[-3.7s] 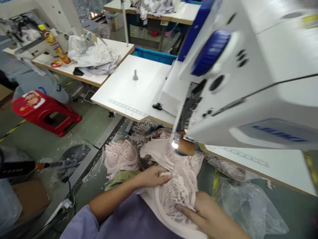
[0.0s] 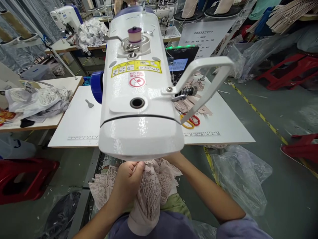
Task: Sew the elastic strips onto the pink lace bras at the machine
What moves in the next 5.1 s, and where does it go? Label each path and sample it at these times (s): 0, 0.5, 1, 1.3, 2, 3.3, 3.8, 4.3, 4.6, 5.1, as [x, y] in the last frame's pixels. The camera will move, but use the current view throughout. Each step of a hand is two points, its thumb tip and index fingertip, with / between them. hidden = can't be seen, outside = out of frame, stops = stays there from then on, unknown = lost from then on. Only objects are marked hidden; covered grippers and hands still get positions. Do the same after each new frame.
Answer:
pink lace bra: [149, 189] [151, 190] [148, 184] [148, 177] [149, 175] [152, 183] [156, 188] [164, 198] stops
left hand: [144, 161]/[150, 166] [145, 161]/[149, 159] [141, 167]/[145, 160] [137, 167]/[141, 162] [139, 168]/[142, 162] unknown

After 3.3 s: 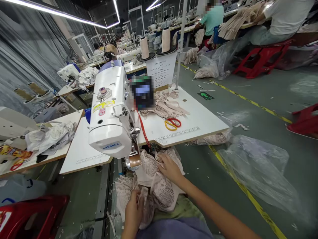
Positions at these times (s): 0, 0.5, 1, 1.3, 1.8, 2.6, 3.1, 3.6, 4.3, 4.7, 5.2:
black thread snips on red ribbon: hidden hidden hidden hidden hidden hidden hidden hidden [150, 148] [188, 149] [216, 162]
right hand: [157, 165]/[155, 164] [154, 143]/[153, 140] [126, 121]/[120, 122] [127, 122]/[125, 129] [126, 123]/[127, 127] [124, 124]/[126, 126] [125, 117]/[122, 125] [134, 152]/[133, 157] [148, 144]/[146, 146] [184, 135]/[182, 135] [215, 157]/[213, 160]

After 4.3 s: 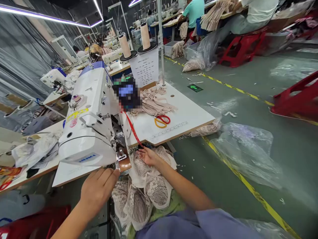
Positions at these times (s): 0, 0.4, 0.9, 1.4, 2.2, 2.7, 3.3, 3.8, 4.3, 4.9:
black thread snips on red ribbon: [141, 149] [179, 145] [206, 154] [130, 180] [128, 181] [138, 173] [126, 159] [135, 177] [144, 178] [132, 175]
left hand: [115, 175]/[119, 173] [119, 174]/[120, 172] [121, 171]/[122, 169] [119, 173]/[120, 172] [120, 176]/[121, 175] [113, 162]/[114, 169] [115, 161]/[115, 170] [124, 178]/[124, 173] [122, 169]/[123, 172] [125, 172]/[126, 176]
right hand: [139, 145]/[138, 147] [174, 132]/[172, 131] [205, 150]/[204, 153] [130, 184]/[128, 185] [127, 173]/[125, 184] [135, 171]/[133, 178] [121, 161]/[120, 157] [133, 180]/[135, 183] [144, 167]/[141, 177] [134, 167]/[133, 176]

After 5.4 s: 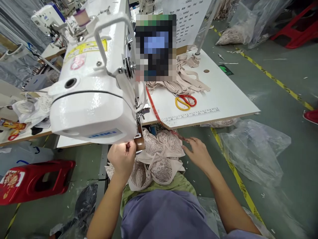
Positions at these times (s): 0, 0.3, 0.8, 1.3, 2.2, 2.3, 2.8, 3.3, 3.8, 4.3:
right hand: [184, 145]/[185, 140] [176, 147]/[176, 141] [173, 147]/[173, 142] [174, 148]/[173, 144] [170, 150]/[169, 144] [170, 150]/[169, 144] [170, 150]/[168, 144] [162, 148]/[159, 142] [163, 150]/[161, 143] [157, 146]/[153, 141]

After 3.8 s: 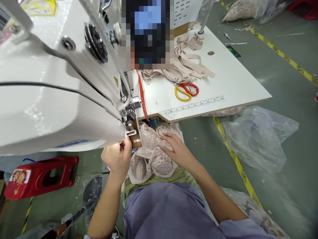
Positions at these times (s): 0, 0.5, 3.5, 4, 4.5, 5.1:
pink lace bra: [151, 166] [151, 166] [151, 166] [160, 164] [160, 166] [147, 164]
right hand: [161, 146]/[159, 138] [154, 143]/[150, 138] [143, 37]/[146, 32] [154, 91]/[156, 103] [147, 129]/[147, 132] [134, 127]/[134, 128]

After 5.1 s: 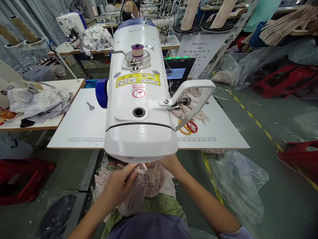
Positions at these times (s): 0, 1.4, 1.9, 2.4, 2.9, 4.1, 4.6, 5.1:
pink lace bra: [144, 186] [149, 194] [149, 194] [149, 183] [147, 183] [145, 181] [146, 183] [146, 184]
left hand: [135, 172]/[140, 161] [143, 167]/[148, 160] [142, 166]/[148, 160] [139, 169]/[144, 164] [137, 170]/[139, 165] [135, 166]/[140, 162] [135, 165]/[140, 165] [135, 166]/[140, 160]

